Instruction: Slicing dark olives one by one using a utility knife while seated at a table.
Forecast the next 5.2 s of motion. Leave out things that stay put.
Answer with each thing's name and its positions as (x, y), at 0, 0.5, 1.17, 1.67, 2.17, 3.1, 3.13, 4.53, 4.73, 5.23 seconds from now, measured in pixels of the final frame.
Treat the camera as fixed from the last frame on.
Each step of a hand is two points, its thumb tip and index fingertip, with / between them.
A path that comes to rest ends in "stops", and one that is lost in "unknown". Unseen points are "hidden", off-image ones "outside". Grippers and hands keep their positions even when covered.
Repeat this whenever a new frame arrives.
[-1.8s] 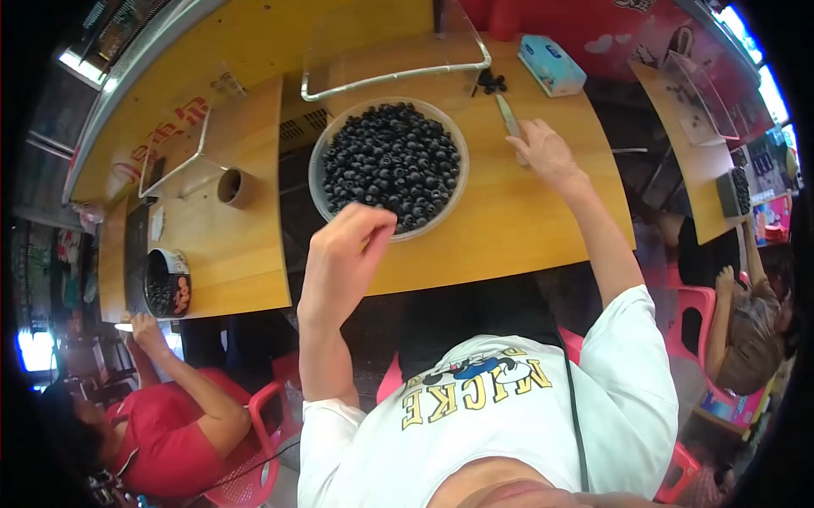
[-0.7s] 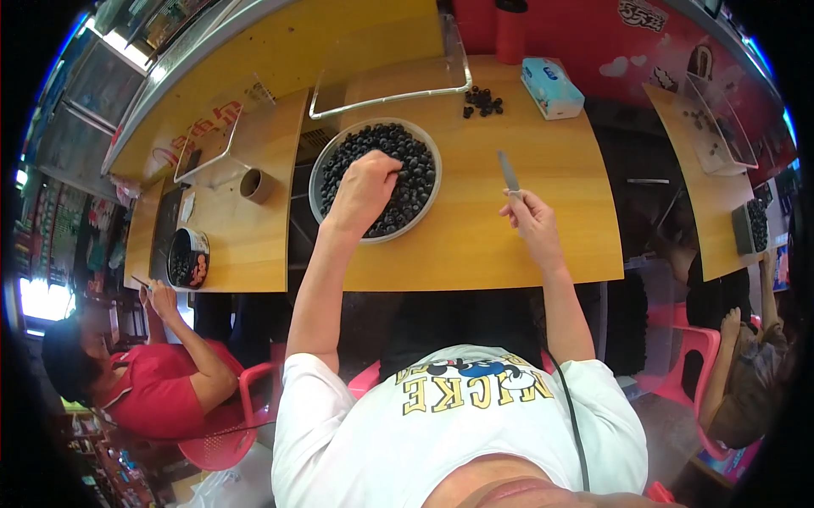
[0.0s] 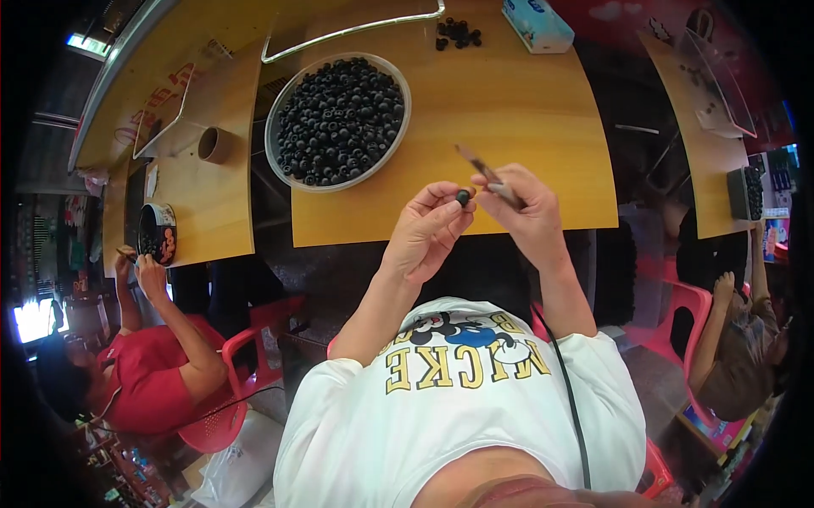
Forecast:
small utility knife: (491, 178) (460, 231) (465, 218) (468, 218) (546, 165) (506, 171) (507, 171) (476, 226) (473, 235) (473, 217)
left hand: (451, 207)/(455, 186) (446, 195)/(455, 181) (444, 198)/(455, 195) (447, 204)/(454, 199) (444, 207)/(452, 202) (393, 107)/(393, 89) (392, 109)/(393, 91) (465, 188)/(476, 176) (458, 188)/(470, 178) (457, 198)/(468, 191)
right hand: (486, 193)/(483, 182) (470, 209)/(464, 200) (471, 231)/(473, 184) (475, 229)/(476, 186) (547, 177)/(554, 150) (514, 181)/(522, 158) (514, 181)/(522, 158) (483, 199)/(482, 185) (485, 210)/(485, 195) (488, 230)/(493, 207)

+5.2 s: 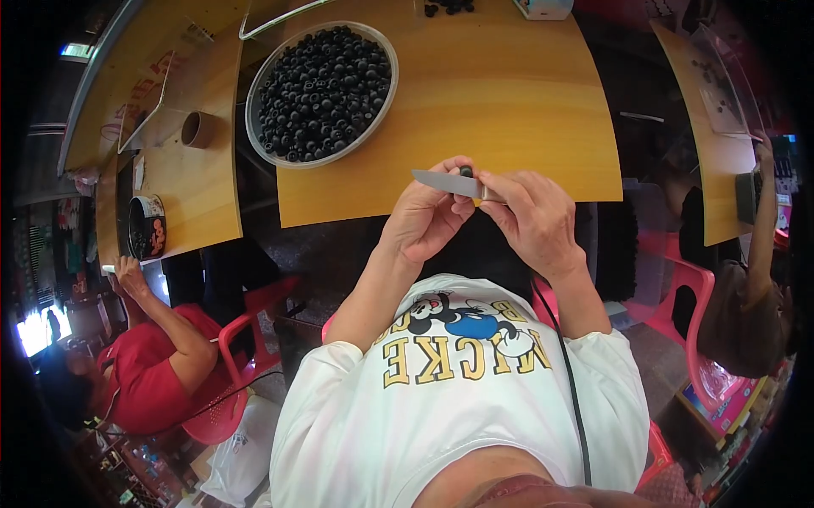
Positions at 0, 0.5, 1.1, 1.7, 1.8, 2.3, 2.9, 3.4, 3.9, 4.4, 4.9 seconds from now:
small utility knife: (468, 188) (466, 189) (468, 189) (541, 137) (557, 136) (540, 140) (538, 133) (533, 136) (542, 140) (492, 181) (468, 211)
dark olive: (466, 171) (465, 172) (467, 175) (457, 179) (456, 174) (413, 201) hidden hidden hidden hidden hidden
dark olive: hidden hidden hidden hidden hidden hidden hidden hidden (450, 138) (464, 174) (463, 174)
left hand: (450, 168)/(463, 161) (448, 171)/(459, 165) (451, 177)/(461, 169) (447, 178)/(444, 177) (444, 174)/(448, 168) (395, 174)/(415, 182) outside (308, 92)/(314, 83) (437, 139)/(456, 130) (456, 177)/(462, 164) (449, 178)/(461, 160)
right hand: (485, 202)/(489, 176) (484, 202)/(485, 176) (486, 201)/(486, 177) (546, 159)/(551, 143) (558, 149)/(562, 136) (547, 151)/(549, 139) (544, 145)/(546, 133) (542, 147)/(543, 135) (535, 152)/(529, 137) (483, 182)/(473, 164) (477, 189)/(473, 175)

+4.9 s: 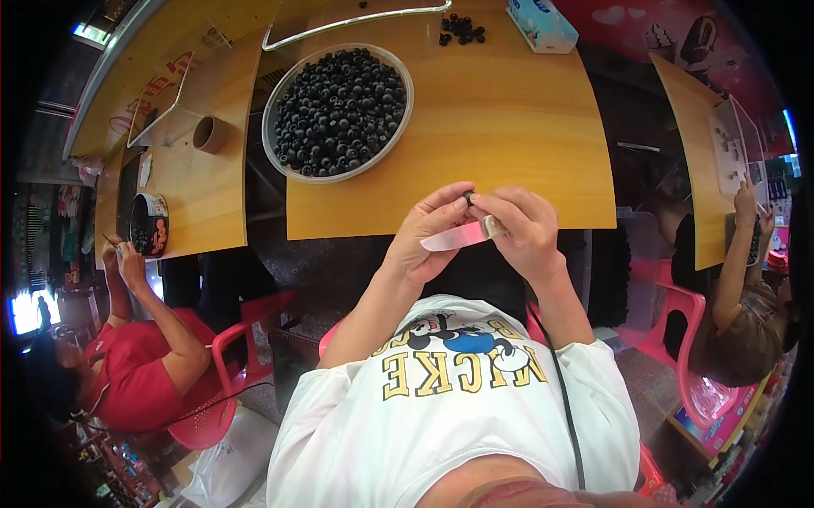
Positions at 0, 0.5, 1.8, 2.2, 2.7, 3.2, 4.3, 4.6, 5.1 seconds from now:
small utility knife: (473, 232) (473, 226) (533, 183) (478, 238) (478, 237) (479, 257) (482, 229) (552, 182) (533, 173)
dark olive: (469, 198) (464, 205) (469, 213) (476, 208) (479, 213) (479, 220) (476, 216) (468, 217) (429, 209)
left hand: (456, 201)/(467, 185) (454, 202)/(462, 194) (460, 212)/(467, 205) (468, 211)/(474, 202) (467, 209)/(472, 200) (468, 214)/(478, 206) (465, 209)/(473, 208) (457, 211)/(467, 207) (415, 202)/(427, 196)
right hand: (482, 212)/(479, 199) (482, 240)/(487, 206) (541, 202)/(544, 177) (493, 223)/(486, 206) (491, 224)/(486, 207) (493, 232)/(485, 217) (488, 238)/(495, 206) (551, 194)/(556, 177) (536, 183)/(541, 170)

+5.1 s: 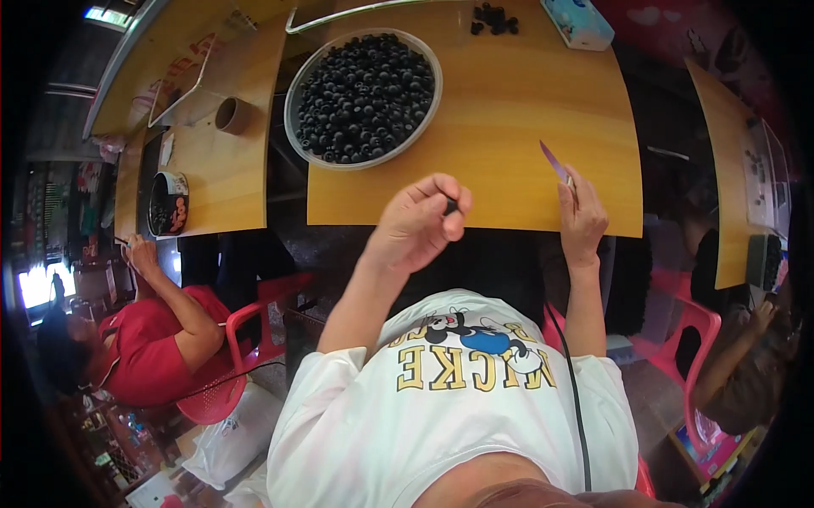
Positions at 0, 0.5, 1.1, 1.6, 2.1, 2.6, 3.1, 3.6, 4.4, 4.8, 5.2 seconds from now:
small utility knife: (561, 171) (551, 174) (547, 177) (546, 173) (577, 177) (514, 208) (501, 228) (505, 222) (585, 173) (504, 216) (500, 228)
dark olive: hidden hidden hidden hidden hidden (510, 184) (503, 189) (499, 200) (495, 210) (505, 203) (506, 210)
left hand: (436, 196)/(449, 190) (389, 68)/(390, 63) (403, 74)/(387, 74) (391, 87)/(382, 83) (409, 82)/(411, 89) (492, 175)/(505, 176) (489, 189)/(496, 184) (487, 191)/(497, 193) (484, 202)/(494, 204) (489, 206)/(496, 195) (491, 198)/(503, 198)
right hand: (563, 182)/(569, 169) (552, 184)/(562, 168) (549, 185)/(560, 169) (549, 182)/(560, 166) (556, 183)/(554, 166) (519, 197)/(519, 177) (511, 205)/(518, 196) (512, 236)/(524, 205) (581, 190)/(586, 170) (515, 221)/(519, 199) (517, 223)/(515, 205)

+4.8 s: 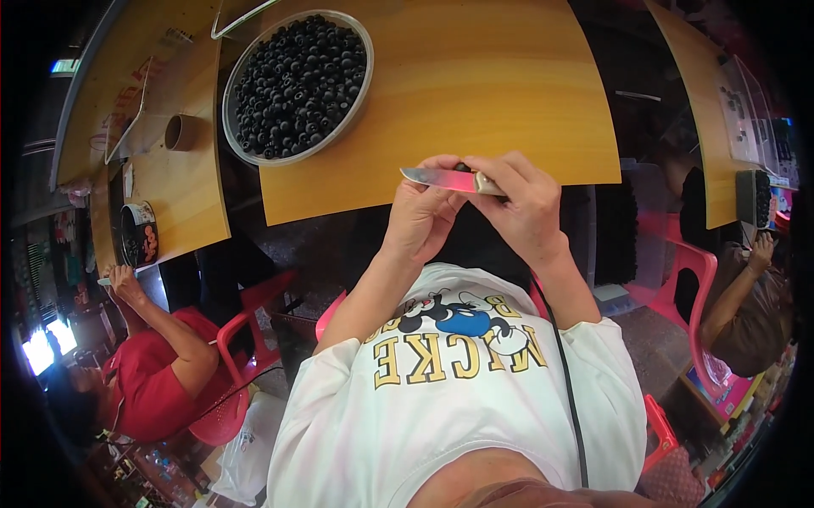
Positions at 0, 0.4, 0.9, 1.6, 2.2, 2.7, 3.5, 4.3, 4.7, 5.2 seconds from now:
small utility knife: (463, 182) (461, 196) (472, 198) (470, 199) (550, 148) (524, 126) (518, 128) (498, 157) (484, 182) (470, 184)
dark olive: (462, 168) (464, 175) (470, 178) (464, 183) (448, 179) (413, 176) hidden hidden hidden hidden
left hand: (444, 174)/(451, 161) (446, 165)/(460, 162) (449, 171)/(462, 167) (447, 177)/(453, 174) (436, 178)/(443, 169) (399, 154)/(415, 153) (330, 53)/(329, 45) (462, 157)/(463, 126) (460, 158)/(465, 144) (446, 159)/(455, 151)
right hand: (476, 185)/(475, 161) (479, 187)/(472, 169) (484, 196)/(481, 163) (475, 214)/(483, 164) (548, 159)/(556, 134) (531, 136)/(538, 116) (521, 140)/(532, 118) (489, 160)/(479, 137) (486, 165)/(481, 148) (479, 192)/(488, 167)

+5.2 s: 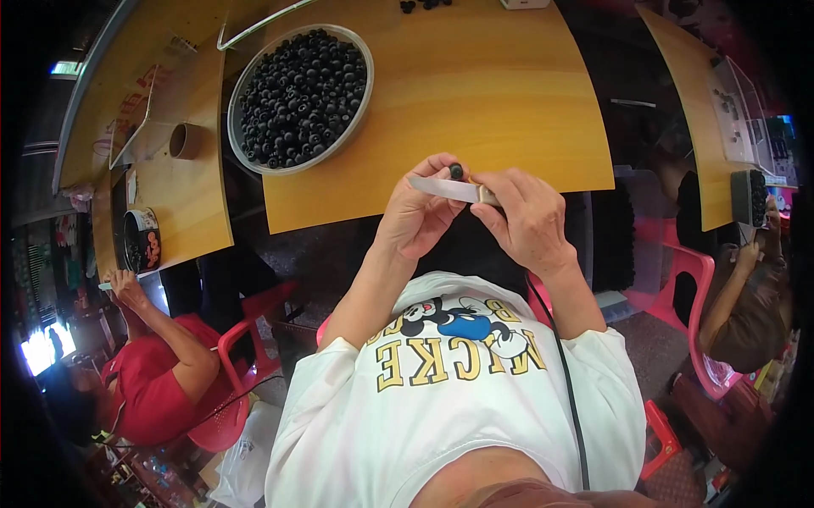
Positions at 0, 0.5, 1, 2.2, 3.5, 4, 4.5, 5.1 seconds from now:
small utility knife: (466, 192) (466, 191) (566, 137) (528, 144) (511, 142) (474, 180) (471, 200) (473, 197)
dark olive: (455, 170) (454, 174) (438, 181) hidden hidden hidden hidden hidden
dark olive: hidden hidden hidden hidden (473, 159) (464, 163) (461, 166) (459, 178)
left hand: (443, 168)/(452, 160) (436, 173)/(445, 167) (428, 179)/(433, 172) (350, 75)/(334, 75) (466, 174)/(470, 155) (453, 172)/(461, 157) (450, 167)/(456, 156) (443, 173)/(454, 168)
right hand: (474, 200)/(483, 175) (473, 203)/(484, 176) (563, 151)/(568, 141) (533, 153)/(540, 141) (474, 169)/(474, 158) (476, 173)/(475, 153) (480, 187)/(481, 168) (480, 209)/(486, 171)

